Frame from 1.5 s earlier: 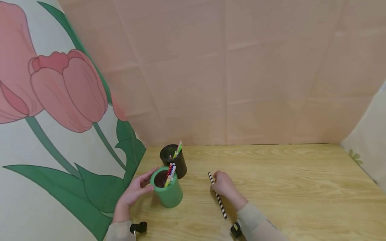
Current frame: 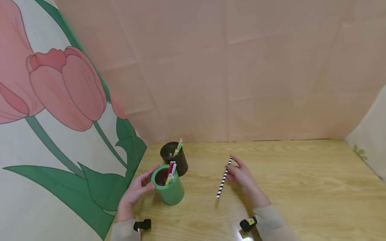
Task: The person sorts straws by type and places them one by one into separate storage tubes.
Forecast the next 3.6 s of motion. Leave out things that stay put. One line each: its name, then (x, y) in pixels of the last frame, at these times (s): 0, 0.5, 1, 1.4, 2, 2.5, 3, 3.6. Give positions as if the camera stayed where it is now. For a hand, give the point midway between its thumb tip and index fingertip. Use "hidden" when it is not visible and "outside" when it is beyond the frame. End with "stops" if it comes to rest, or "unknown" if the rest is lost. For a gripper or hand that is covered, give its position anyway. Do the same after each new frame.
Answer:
black and white striped straw: (224, 177) (223, 169) (214, 160) (202, 157) (189, 155) (184, 160) (182, 162) (173, 172)
right hand: (236, 161) (241, 154) (236, 146) (225, 141) (209, 142) (202, 146) (197, 148) (197, 151)

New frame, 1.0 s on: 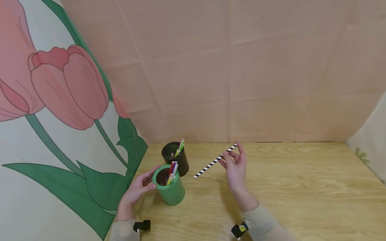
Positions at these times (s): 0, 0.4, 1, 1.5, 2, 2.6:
black and white striped straw: (215, 161) (203, 157) (191, 155) (185, 160) (183, 162) (174, 172)
right hand: (237, 147) (227, 142) (211, 142) (204, 146) (199, 148) (199, 151)

